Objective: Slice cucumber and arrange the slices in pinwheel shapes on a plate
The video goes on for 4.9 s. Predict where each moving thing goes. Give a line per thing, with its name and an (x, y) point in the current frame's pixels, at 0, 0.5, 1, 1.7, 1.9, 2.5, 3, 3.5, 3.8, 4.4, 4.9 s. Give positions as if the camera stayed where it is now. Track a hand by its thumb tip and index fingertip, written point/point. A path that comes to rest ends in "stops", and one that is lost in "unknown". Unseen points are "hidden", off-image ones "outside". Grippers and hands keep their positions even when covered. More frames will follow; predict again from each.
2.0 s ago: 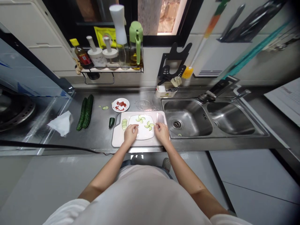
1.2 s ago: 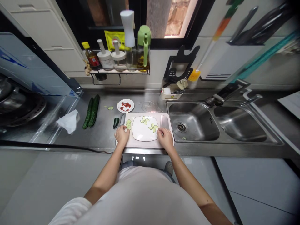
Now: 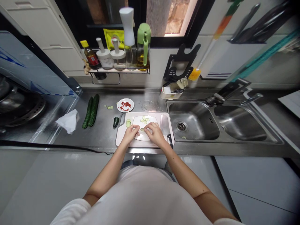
thin cucumber slice: (141, 130) (142, 130) (142, 128) (143, 128) (143, 129) (144, 134) (144, 136) stops
left hand: (141, 126)/(139, 127) (143, 129)/(141, 124) (143, 129)/(141, 122) (144, 130)/(143, 123) (143, 132)/(143, 125) (141, 133)/(144, 129) (142, 134)/(143, 131) (142, 134)/(143, 132) (142, 134)/(143, 132) (133, 129)/(133, 127) (128, 126)/(126, 125)
right hand: (145, 129)/(144, 130) (145, 130)/(143, 130) (145, 130)/(145, 132) (146, 131)/(146, 133) (146, 132)/(146, 134) (146, 135)/(146, 136) (146, 135)/(145, 135) (144, 136)/(144, 136) (144, 136)/(144, 137) (146, 132)/(145, 132) (148, 133)/(146, 134)

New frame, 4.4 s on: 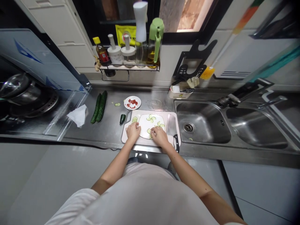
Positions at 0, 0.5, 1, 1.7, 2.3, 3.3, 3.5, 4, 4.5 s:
thin cucumber slice: (135, 122) (134, 122) (143, 124) (148, 127) (147, 125) (147, 125) (148, 128) (148, 131) (149, 132)
left hand: (139, 127)/(139, 125) (134, 124)/(132, 123) (142, 123)/(140, 122) (146, 122)/(150, 124) (150, 126)/(146, 119) (150, 127)/(146, 120) (149, 127)/(146, 122) (147, 131)/(146, 129) (147, 133)/(147, 133)
right hand: (152, 131)/(151, 131) (154, 132)/(152, 133) (152, 125)/(150, 122) (152, 124)/(150, 125) (151, 126)/(150, 128) (151, 127)/(150, 128) (151, 127)/(151, 129) (152, 130)/(151, 130) (152, 131)/(151, 132)

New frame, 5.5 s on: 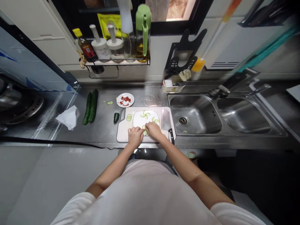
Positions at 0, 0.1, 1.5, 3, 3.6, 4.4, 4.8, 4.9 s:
left hand: (142, 132)/(144, 130) (142, 133)/(145, 130) (144, 133)/(145, 133) (130, 123)/(131, 120) (129, 120)/(126, 118) (127, 120)/(127, 118) unknown
right hand: (146, 127)/(147, 128) (147, 127)/(147, 128) (147, 130)/(147, 131) (155, 122)/(154, 122) (157, 123)/(154, 122) (151, 133)/(148, 134) (159, 126)/(156, 126) (158, 125)/(155, 125)

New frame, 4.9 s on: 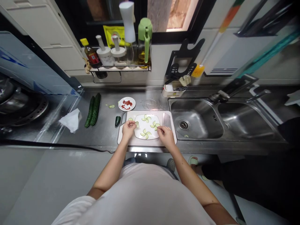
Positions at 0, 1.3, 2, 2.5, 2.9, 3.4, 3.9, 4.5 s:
thin cucumber slice: hidden (144, 127) (140, 122) (139, 122) (139, 122) (139, 123) (139, 122) (140, 125)
right hand: (159, 129)/(156, 129) (148, 125)/(145, 126) (144, 125)/(144, 127) (141, 125)/(141, 127) stops

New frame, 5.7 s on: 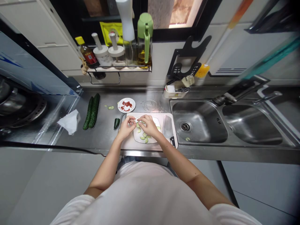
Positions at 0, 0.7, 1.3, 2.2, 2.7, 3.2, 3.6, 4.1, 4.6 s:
left hand: (136, 124)/(135, 119) (138, 123)/(139, 120) (139, 125)/(136, 119) (135, 126)/(133, 125) (134, 127)/(134, 126) (135, 128)/(135, 127) (135, 127)/(135, 127) (136, 132)/(140, 129) (136, 130)/(139, 130)
right hand: (139, 122)/(137, 120) (140, 122)/(140, 124) (140, 125)/(140, 126) (140, 124)/(140, 125) (140, 125)/(140, 125) (140, 125)/(141, 126) (140, 125)/(141, 125) (143, 126)/(143, 127) (143, 127)/(143, 127)

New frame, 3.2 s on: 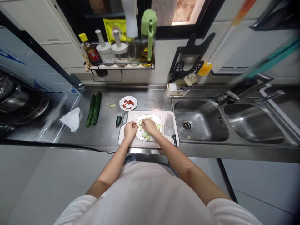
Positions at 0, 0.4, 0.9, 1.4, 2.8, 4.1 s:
right hand: (142, 123)/(142, 124) (142, 123)/(143, 123) (144, 124)/(145, 125) (145, 125)/(145, 125) (146, 124)/(145, 123) (160, 129)/(156, 128)

